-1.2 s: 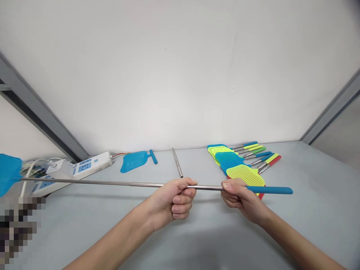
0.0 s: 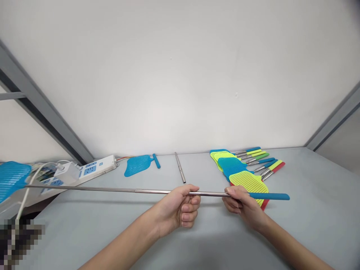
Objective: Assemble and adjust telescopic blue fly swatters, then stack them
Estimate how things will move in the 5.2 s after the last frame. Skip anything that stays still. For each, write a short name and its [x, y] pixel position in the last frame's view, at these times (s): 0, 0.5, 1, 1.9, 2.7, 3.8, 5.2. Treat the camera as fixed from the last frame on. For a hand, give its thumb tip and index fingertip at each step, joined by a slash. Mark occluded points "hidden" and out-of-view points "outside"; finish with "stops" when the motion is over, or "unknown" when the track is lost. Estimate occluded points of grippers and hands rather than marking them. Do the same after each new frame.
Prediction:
extended telescopic blue fly swatter: [133, 191] [134, 191] [137, 188] [140, 186] [144, 183] [139, 183] [139, 178]
left hand: [199, 189]/[191, 202] [199, 189]/[192, 201] [198, 189]/[192, 200] [199, 187]/[194, 199] [193, 186]/[189, 195] [194, 181]/[189, 198] [195, 183]/[191, 182]
right hand: [227, 190]/[239, 206] [226, 188]/[238, 207] [223, 189]/[233, 207] [227, 187]/[237, 207] [233, 188]/[249, 199] [234, 184]/[248, 205] [238, 180]/[254, 195]

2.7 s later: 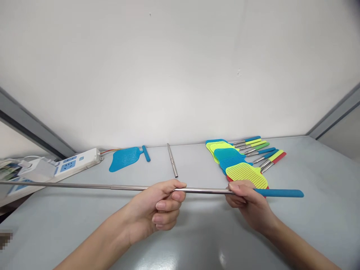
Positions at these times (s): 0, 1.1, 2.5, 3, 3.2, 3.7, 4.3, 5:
extended telescopic blue fly swatter: [115, 187] [108, 188] [111, 180] [113, 180] [114, 180] [111, 181] [118, 185] [199, 175]
left hand: [182, 187]/[175, 199] [182, 181]/[174, 204] [183, 183]/[179, 182] [181, 184]/[171, 185] [181, 185]/[169, 185] [185, 186]/[166, 188] [198, 192]/[183, 192] [176, 177]/[168, 172]
right hand: [230, 187]/[248, 200] [230, 183]/[247, 206] [237, 178]/[254, 195] [241, 178]/[258, 192] [242, 178]/[260, 193] [247, 175]/[262, 194] [229, 182]/[242, 206] [258, 171]/[266, 191]

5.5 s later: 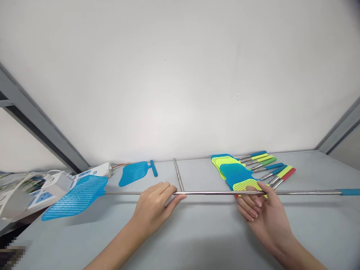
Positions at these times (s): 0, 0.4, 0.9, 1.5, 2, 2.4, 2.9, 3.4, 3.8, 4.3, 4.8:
extended telescopic blue fly swatter: [205, 193] [235, 212] [238, 196] [250, 218] [246, 218] [247, 215] [244, 210] [238, 205] [240, 203] [245, 200] [241, 196]
left hand: [181, 195]/[175, 197] [212, 214]/[205, 215] [176, 193]/[172, 197] [195, 212]/[197, 212] [191, 217]/[194, 217] [189, 217]/[193, 216] [189, 213]/[193, 212] [185, 211]/[191, 208] [188, 210]/[194, 208] [193, 210]/[197, 206] [187, 200]/[189, 201]
right hand: [259, 183]/[262, 206] [227, 199]/[228, 222] [235, 189]/[230, 205] [218, 203]/[213, 230] [211, 205]/[206, 234] [205, 204]/[201, 236] [201, 201]/[203, 241] [196, 199]/[197, 238] [196, 199]/[198, 239] [199, 196]/[205, 229] [206, 190]/[214, 211]

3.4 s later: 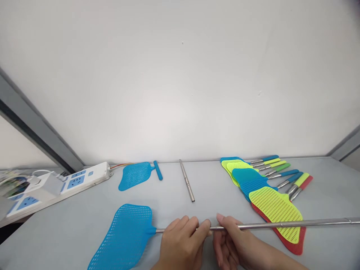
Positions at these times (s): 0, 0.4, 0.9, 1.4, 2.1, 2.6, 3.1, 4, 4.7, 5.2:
extended telescopic blue fly swatter: [271, 225] [272, 222] [278, 219] [272, 214] [273, 214] [271, 217] [273, 221] [278, 224] stops
left hand: [203, 230]/[208, 224] [206, 228]/[212, 224] [211, 227]/[214, 221] [202, 214]/[204, 214] [203, 221]/[208, 222] [203, 222]/[208, 222] [204, 227]/[205, 231] [207, 227]/[209, 231] [209, 221]/[201, 223] [206, 217]/[192, 223]
right hand: [213, 213]/[219, 265] [213, 212]/[221, 267] [217, 209]/[229, 254] [226, 201]/[237, 229] [226, 200]/[233, 227] [226, 202]/[232, 228] [224, 209]/[236, 243] [221, 212]/[231, 246] [221, 209]/[228, 242] [224, 208]/[232, 238]

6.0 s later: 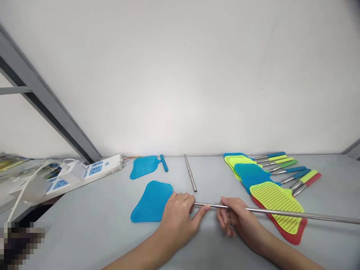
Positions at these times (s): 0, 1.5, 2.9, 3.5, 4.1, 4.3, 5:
left hand: [206, 204]/[193, 213] [212, 214]/[195, 223] [207, 215]/[194, 225] [209, 216]/[196, 225] [208, 217]/[198, 227] [208, 218]/[199, 227] [209, 215]/[200, 224]
right hand: [221, 196]/[225, 224] [222, 198]/[231, 239] [230, 199]/[240, 229] [227, 202]/[237, 232] [227, 203]/[235, 233] [226, 202]/[234, 232] [225, 198]/[231, 230]

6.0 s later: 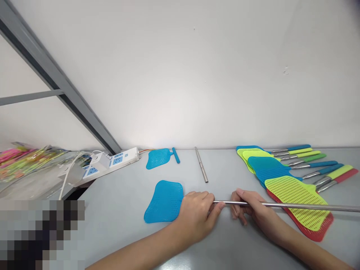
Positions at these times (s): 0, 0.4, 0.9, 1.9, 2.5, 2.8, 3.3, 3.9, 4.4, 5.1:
extended telescopic blue fly swatter: [285, 205] [292, 205] [290, 206] [288, 211] [286, 211] [287, 209] [288, 208] [292, 210] [284, 209] [277, 201]
left hand: [221, 205]/[212, 212] [221, 204]/[211, 211] [221, 204]/[211, 211] [223, 205]/[211, 208] [218, 206]/[213, 213] [218, 203]/[213, 212] [219, 203]/[213, 212] [220, 205]/[215, 211] [205, 180]/[208, 183] [180, 163]/[179, 161]
right hand: [237, 190]/[237, 214] [238, 189]/[235, 208] [238, 190]/[237, 210] [234, 193]/[236, 223] [233, 193]/[234, 222] [234, 190]/[232, 219] [234, 190]/[234, 219] [231, 196]/[236, 221] [230, 195]/[237, 217] [229, 193]/[237, 213]

